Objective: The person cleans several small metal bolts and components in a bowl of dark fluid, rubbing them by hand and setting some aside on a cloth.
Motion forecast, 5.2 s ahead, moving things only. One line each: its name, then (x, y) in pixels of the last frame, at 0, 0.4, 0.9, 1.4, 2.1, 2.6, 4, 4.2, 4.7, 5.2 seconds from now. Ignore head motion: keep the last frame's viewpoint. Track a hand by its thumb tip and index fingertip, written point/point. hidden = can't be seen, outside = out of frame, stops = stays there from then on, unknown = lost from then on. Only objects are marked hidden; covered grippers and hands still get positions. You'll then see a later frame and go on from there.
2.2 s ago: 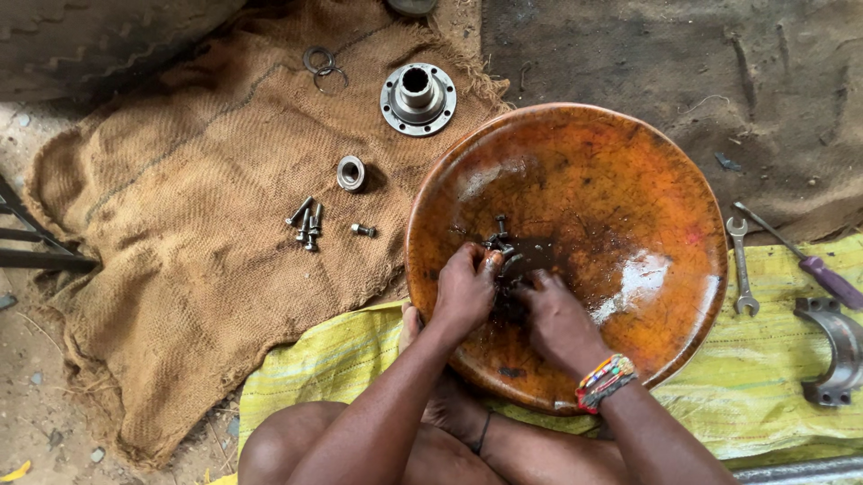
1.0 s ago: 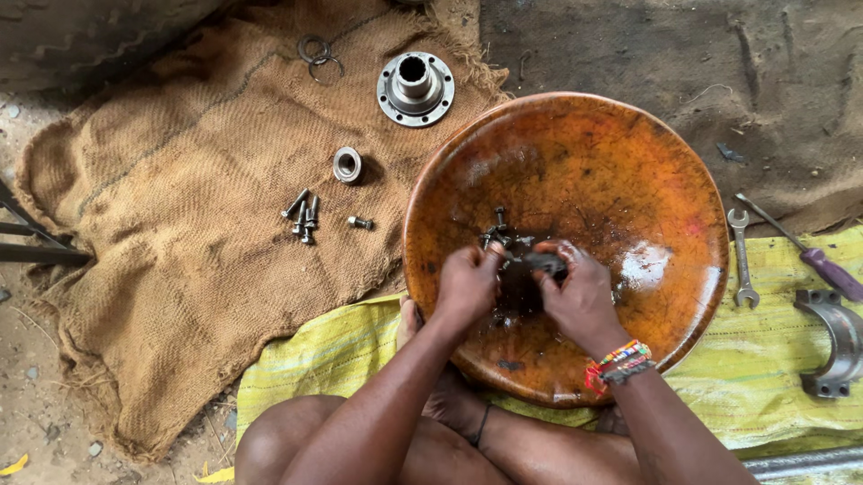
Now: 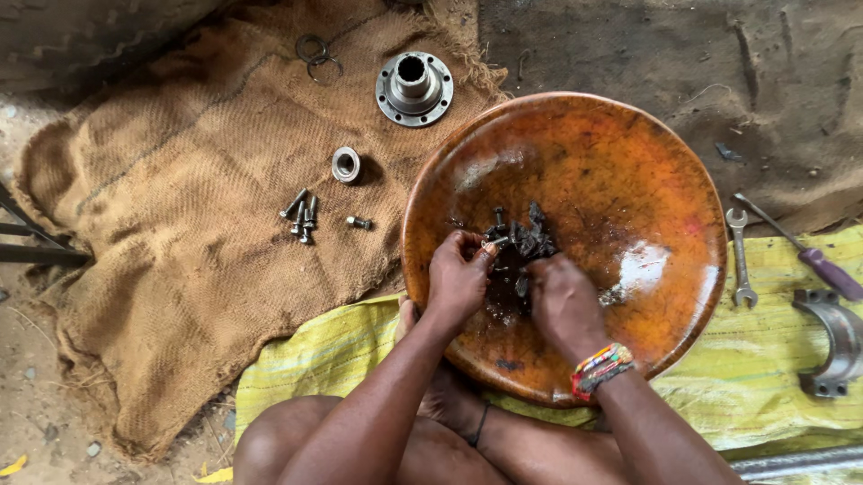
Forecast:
short steel hex bolt: (498, 244) (488, 241) (521, 253) (528, 253) (534, 259) (523, 251) (525, 261) (528, 265) (502, 247) (489, 237)
dark oily rag: (533, 236) (533, 236) (533, 236) (533, 236) (533, 236) (533, 236) (533, 236) (533, 236) (531, 237) (515, 285)
small steel nut: hidden hidden (537, 256) (541, 254) (549, 261) (532, 251) (537, 261) (537, 267) (509, 244) (491, 230)
left hand: (492, 250)/(485, 246) (488, 245)/(481, 238) (508, 252)/(504, 242) (516, 251)/(512, 249) (523, 264)/(520, 251) (515, 254)/(511, 244) (520, 267)/(525, 262) (521, 272)/(526, 268) (498, 254)/(503, 248) (487, 247)/(489, 238)
right hand: (546, 269)/(538, 267) (548, 277)/(534, 272) (550, 264)/(543, 249) (545, 265)/(543, 247) (561, 244)/(546, 267) (573, 243)/(539, 282) (539, 259)/(533, 277) (538, 258)/(536, 279) (527, 276)/(520, 255) (536, 297)/(518, 276)

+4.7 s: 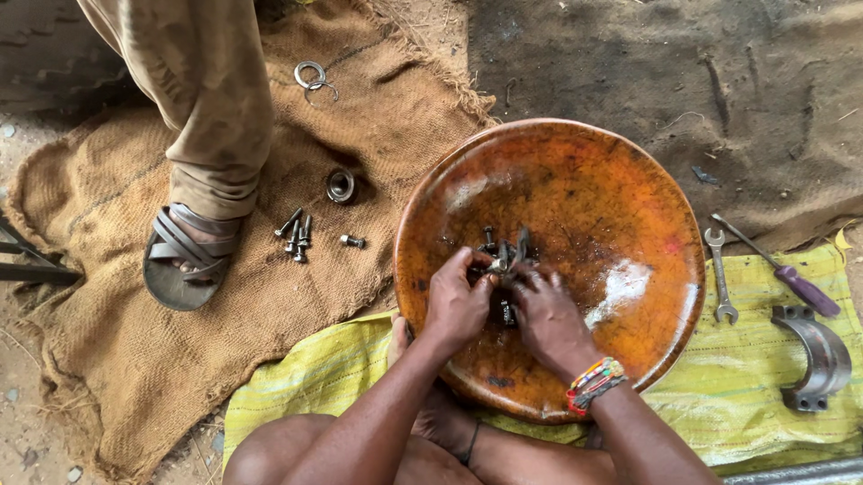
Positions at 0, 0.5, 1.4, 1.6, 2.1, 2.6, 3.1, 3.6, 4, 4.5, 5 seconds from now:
short steel hex bolt: (492, 268) (480, 259) (519, 291) (501, 264) (412, 248) (338, 235) stops
dark oily rag: (519, 259) (506, 306) (543, 281) (538, 295) (538, 290) (532, 288) (529, 290) (528, 294) (536, 294) (540, 303) (524, 290)
short steel hex bolt: hidden hidden hidden hidden hidden hidden (508, 286) (514, 287) (519, 288) (527, 294) (494, 257)
small steel nut: (499, 265) (482, 252) (527, 286) (509, 259) (416, 242) (340, 228) stops
left hand: (488, 275)/(493, 269) (477, 268)/(479, 260) (514, 295)/(504, 283) (504, 273)/(493, 253) (349, 223)/(316, 209) (498, 321)/(505, 314) (505, 296)/(506, 280) (513, 275)/(504, 286) (516, 295)/(521, 281) (519, 292)/(520, 289) (488, 252)/(485, 264)
right hand: (518, 297)/(510, 276) (527, 317)/(508, 297) (535, 287)/(529, 270) (541, 302)/(536, 278) (544, 300)/(536, 275) (537, 302)/(529, 276) (526, 303)/(519, 284) (518, 307)/(514, 292) (530, 301)/(523, 285) (530, 302)/(529, 293) (527, 302)/(527, 284)

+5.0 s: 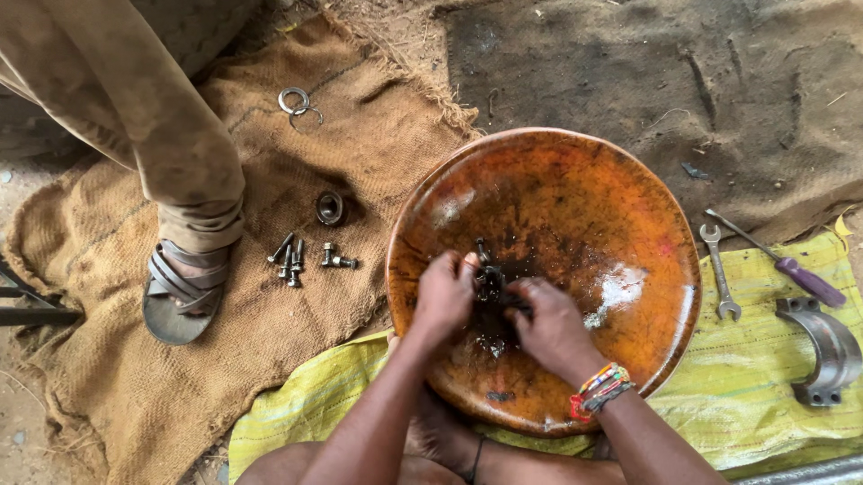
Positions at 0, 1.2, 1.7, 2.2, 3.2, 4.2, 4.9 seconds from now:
dark oily rag: (510, 298) (538, 285) (533, 287) (556, 284) (541, 292) (526, 290) (535, 293)
short steel hex bolt: (479, 267) (519, 290) (510, 277) (501, 264) (507, 273) (511, 295) (514, 292)
left hand: (471, 262)/(470, 274) (519, 292)/(511, 298) (514, 289)/(510, 308) (490, 272)/(493, 273) (495, 274)/(497, 282) (497, 298)/(512, 284) (509, 290)/(504, 293)
right hand: (514, 310)/(514, 291) (535, 281)/(529, 287) (530, 281)/(526, 290) (557, 285)/(559, 281) (550, 280)/(546, 275) (539, 280)/(524, 288) (528, 298)/(531, 284)

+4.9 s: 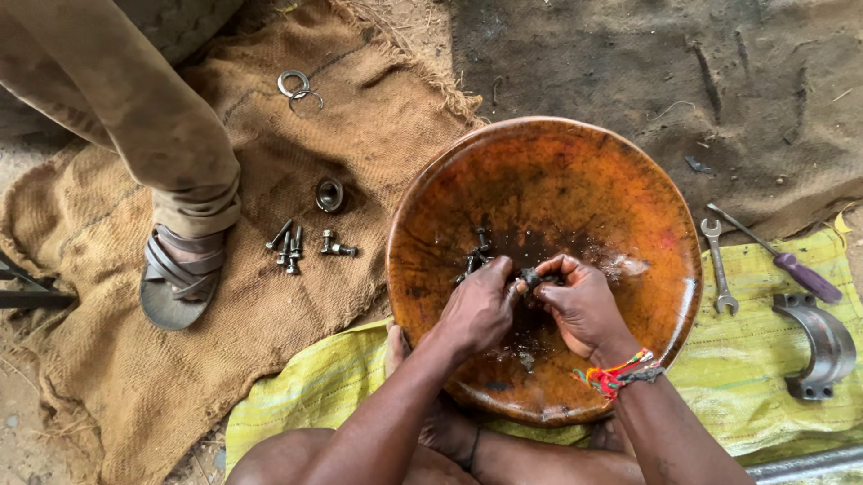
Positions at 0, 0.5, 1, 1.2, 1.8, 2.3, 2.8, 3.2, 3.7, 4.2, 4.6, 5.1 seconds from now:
dark oily rag: (542, 282) (546, 277) (517, 272) (517, 290) (527, 282) (521, 286) (525, 287) (531, 290) (531, 290) (531, 290) (531, 290) hidden
short steel hex bolt: (520, 280) (525, 272) (500, 250) (498, 261) (516, 271) (503, 254) (502, 258) (513, 258) (527, 258) stops
small steel nut: hidden hidden hidden hidden hidden hidden hidden (554, 265) (538, 259) stops
left hand: (515, 278)/(510, 281) (514, 272)/(513, 277) (490, 255)/(495, 246) (493, 256)/(503, 243) (504, 291)/(523, 268) (496, 259)/(497, 243) (498, 260)/(497, 245) (507, 260)/(503, 245) (521, 260)/(516, 254) (519, 255)/(515, 259) (521, 254)/(518, 250) (520, 258)/(513, 252)
right hand: (534, 287)/(537, 272) (535, 286)/(536, 273) (530, 310)/(508, 270) (531, 301)/(518, 280) (537, 284)/(525, 265) (503, 312)/(504, 297) (526, 312)/(517, 296) (562, 274)/(552, 254) (546, 268)/(541, 248) (541, 272)/(535, 253) (561, 243)/(549, 275) (551, 243)/(539, 269)

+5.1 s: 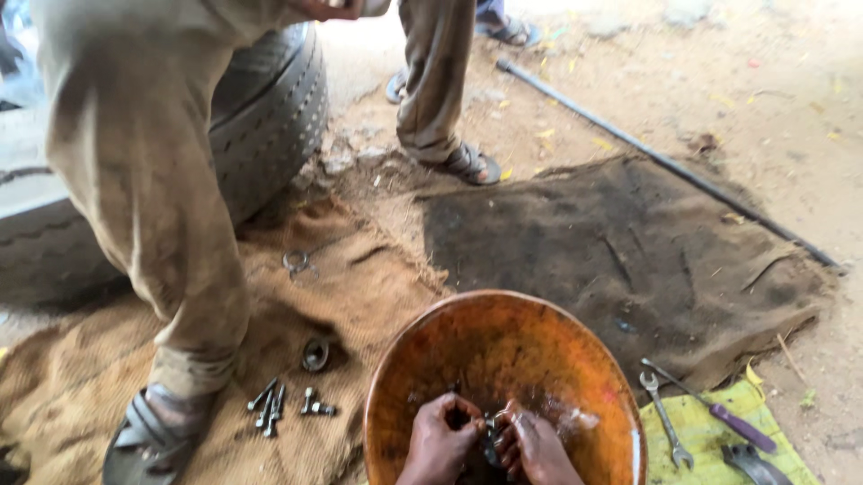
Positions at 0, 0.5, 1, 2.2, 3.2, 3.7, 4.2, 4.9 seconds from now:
short steel hex bolt: (489, 420) (494, 435) hidden (491, 415) (486, 422) (490, 423) (486, 420) (486, 402)
small steel nut: (499, 419) hidden hidden (500, 413) (499, 422) (498, 426) (493, 423) (512, 400)
left hand: (482, 422)/(476, 416) (487, 428)/(480, 428) (474, 421)/(483, 422) (493, 427)/(489, 422) (476, 414)/(468, 426) (477, 412)/(472, 430) (477, 405)/(477, 425) (473, 392)/(480, 410)
right hand: (510, 406)/(504, 433) (495, 426)/(492, 422) (494, 429)/(495, 412) (501, 417)/(498, 417) (494, 424)/(486, 423) (503, 424)/(500, 419) (494, 428)/(492, 417) (522, 406)/(524, 398)

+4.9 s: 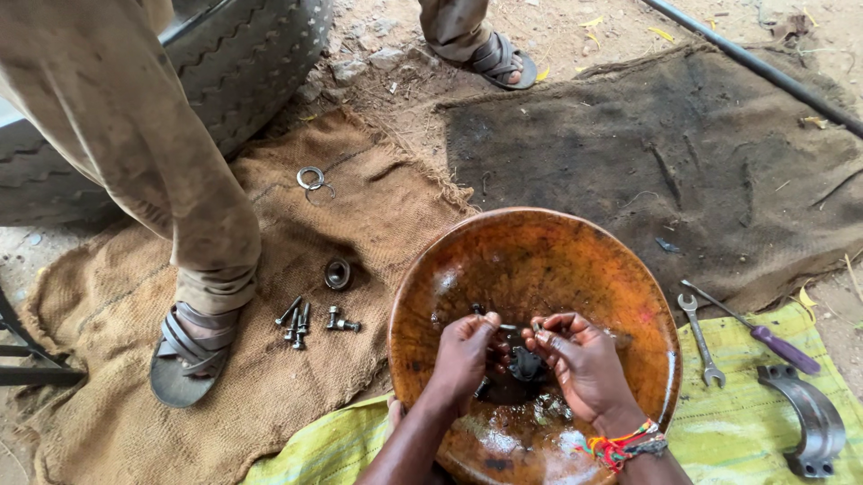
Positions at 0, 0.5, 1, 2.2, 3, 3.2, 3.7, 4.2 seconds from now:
short steel hex bolt: (507, 327) (524, 331) (518, 340) (522, 345) (523, 349) (512, 345) (523, 353) (517, 353)
small steel nut: (535, 326) (535, 329) (532, 339) (533, 345) hidden hidden hidden hidden
left hand: (493, 316)/(500, 335) (516, 340)/(515, 341) (514, 346)/(515, 344) (515, 352)/(519, 348) (513, 352)/(521, 349) (512, 350)/(516, 349) (515, 354)/(521, 350) (514, 358)/(518, 354)
right hand: (546, 332)/(548, 324) (543, 337)/(538, 319) (539, 339)/(531, 343) (535, 335)/(530, 365) (535, 337)/(528, 367) (535, 349)/(528, 357) (536, 337)/(534, 370) (534, 346)/(522, 360)

